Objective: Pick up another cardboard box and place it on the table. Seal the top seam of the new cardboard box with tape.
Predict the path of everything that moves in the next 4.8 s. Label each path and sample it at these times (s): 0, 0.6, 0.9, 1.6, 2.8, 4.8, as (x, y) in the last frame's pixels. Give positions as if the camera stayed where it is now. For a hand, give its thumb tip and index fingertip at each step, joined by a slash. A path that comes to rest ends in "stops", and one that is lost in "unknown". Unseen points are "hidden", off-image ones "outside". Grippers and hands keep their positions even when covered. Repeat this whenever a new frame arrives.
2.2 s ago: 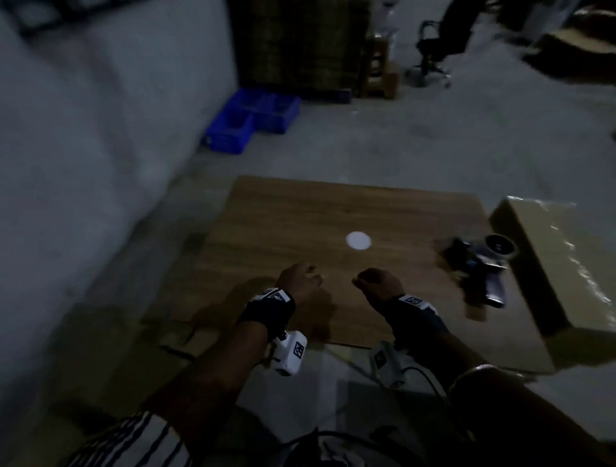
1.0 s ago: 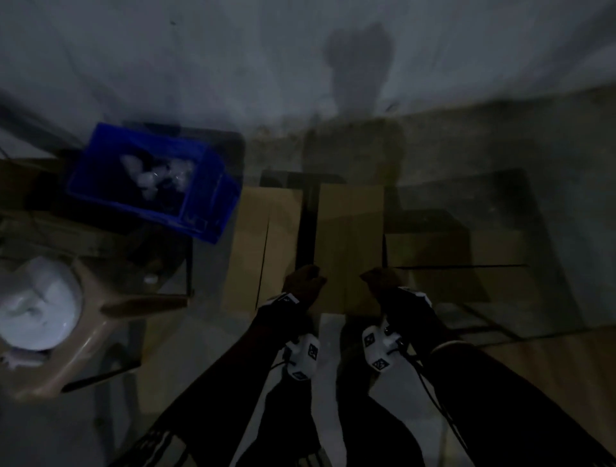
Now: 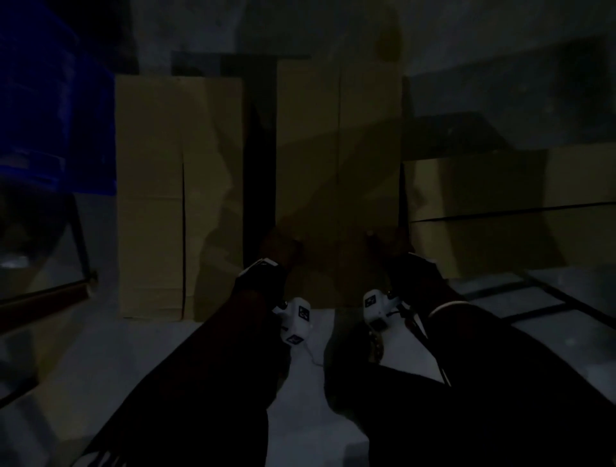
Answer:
long brown cardboard box: (339, 183) (399, 7) hidden hidden hidden hidden
left hand: (303, 236)/(285, 237) outside unknown
right hand: (361, 221)/(392, 232) (570, 0)/(553, 109) unknown

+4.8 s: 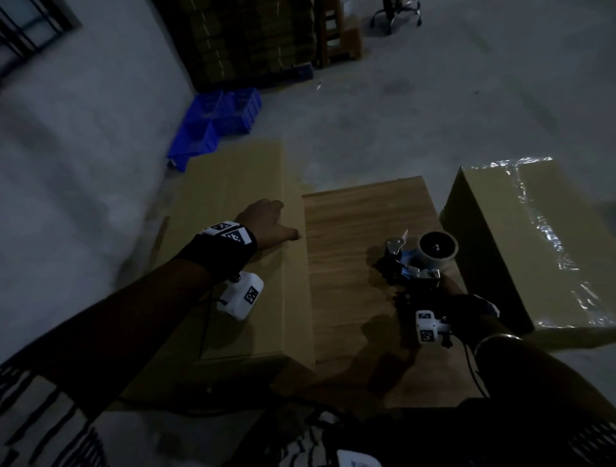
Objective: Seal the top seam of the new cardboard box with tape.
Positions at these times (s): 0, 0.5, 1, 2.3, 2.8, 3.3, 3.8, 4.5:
long brown cardboard box: (243, 260) (238, 257) (265, 244) (305, 251) stops
handheld tape dispenser: hidden (400, 228) (262, 167) (125, 181) (141, 144) (179, 133) (185, 138) (209, 150)
left hand: (302, 231)/(280, 203) (242, 204)/(227, 189) (165, 216)/(156, 219) (157, 163)/(175, 179) (187, 153)/(198, 161) (219, 151)/(229, 154) (234, 150)/(236, 150) (249, 147)/(239, 157)

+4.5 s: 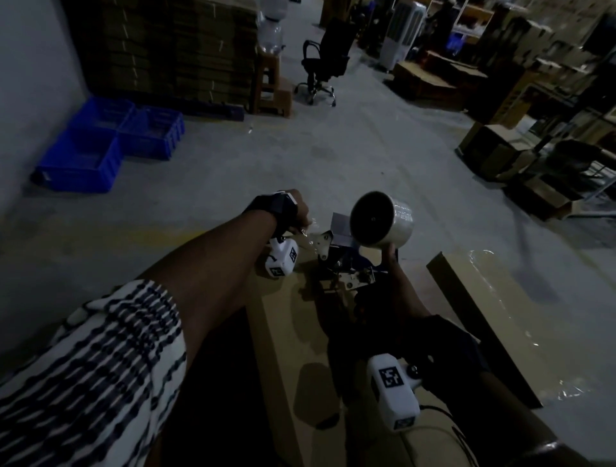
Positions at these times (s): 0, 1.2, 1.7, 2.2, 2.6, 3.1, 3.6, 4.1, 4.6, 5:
handheld tape dispenser: (362, 250) (361, 257) (363, 275) (372, 308) (368, 314) (365, 304) (373, 322) (400, 375) (401, 366) (394, 313)
left hand: (311, 222)/(305, 234) (312, 231)/(298, 228) (316, 233)/(295, 228) (310, 238)/(291, 231) (292, 235)/(277, 237) (308, 274)/(310, 263) (310, 272)/(317, 255) (316, 281)/(323, 262) (328, 318)/(332, 287) (334, 284)/(335, 261)
right hand: (393, 251)/(358, 260) (385, 239)/(346, 257) (392, 268)/(356, 273) (404, 298)/(375, 300) (396, 299)/(362, 309) (398, 294)/(367, 298) (405, 313)/(372, 324) (439, 365)/(407, 365) (438, 359)/(415, 367) (425, 304)/(381, 317)

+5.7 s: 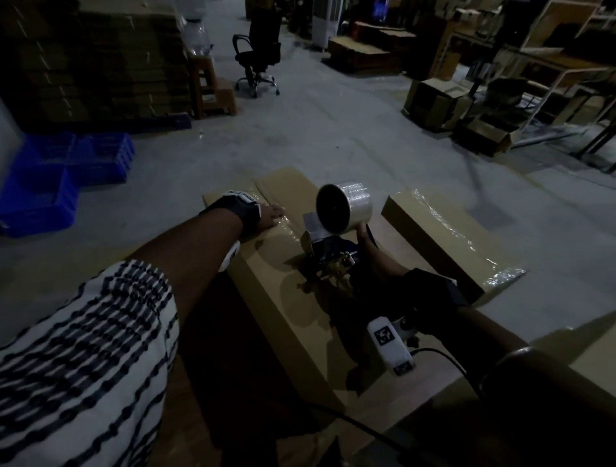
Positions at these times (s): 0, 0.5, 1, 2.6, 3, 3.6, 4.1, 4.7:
long brown cardboard box: (294, 262) (294, 262) (294, 262) (294, 262) (294, 262) (294, 262) (294, 262) (311, 245)
handheld tape dispenser: (338, 242) (353, 260) (349, 250) (372, 258) (372, 257) (372, 257) (370, 256) (375, 261)
left hand: (276, 219)/(278, 203) (290, 235)/(283, 210) (296, 244)/(293, 242) (250, 176)/(246, 163) unknown
right hand: (357, 224)/(335, 239) (373, 239)/(358, 246) (363, 229)/(355, 228) (401, 248)/(373, 292) unknown

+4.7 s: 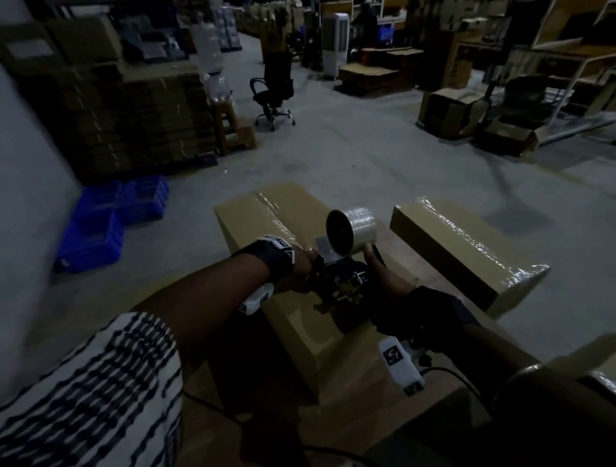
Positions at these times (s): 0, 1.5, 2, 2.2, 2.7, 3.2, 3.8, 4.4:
long brown cardboard box: (294, 252) (306, 257) stops
handheld tape dispenser: (347, 262) (413, 327) (404, 308) (403, 306) (417, 325) (416, 329) (417, 330) (416, 345)
left hand: (300, 285)/(299, 284) (323, 286)/(324, 258) (360, 324)/(357, 295) (348, 311)/(352, 290) (355, 302)/(358, 278) (358, 304)/(351, 285) (361, 309)/(354, 283) (363, 305)/(359, 274)
right hand: (358, 242)/(340, 269) (436, 325)/(437, 384) (425, 303)/(409, 358) (424, 299)/(428, 362) (440, 321)/(436, 381) (440, 325)/(435, 383) (443, 328)/(428, 384) (442, 345)/(432, 401)

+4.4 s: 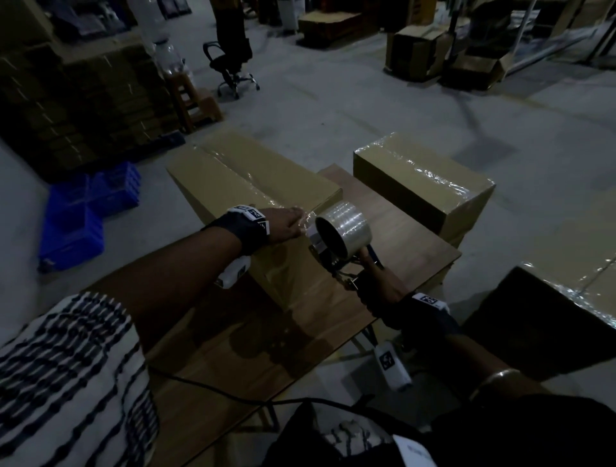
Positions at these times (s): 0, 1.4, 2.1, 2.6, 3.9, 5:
long brown cardboard box: (256, 196) (256, 196) (259, 193) (257, 194) (242, 194) (275, 171)
handheld tape dispenser: (341, 248) (363, 255) (382, 251) (387, 227) (265, 173) (251, 157)
left hand: (304, 230)/(301, 207) (316, 227)/(322, 226) (309, 225)/(348, 192) (317, 220)/(299, 196) (236, 229)/(252, 214) (210, 192)/(221, 189)
right hand: (360, 244)/(358, 290) (378, 253)/(373, 285) (399, 250)/(380, 285) (403, 225)/(382, 266) (272, 161)/(277, 207) (262, 134)/(266, 187)

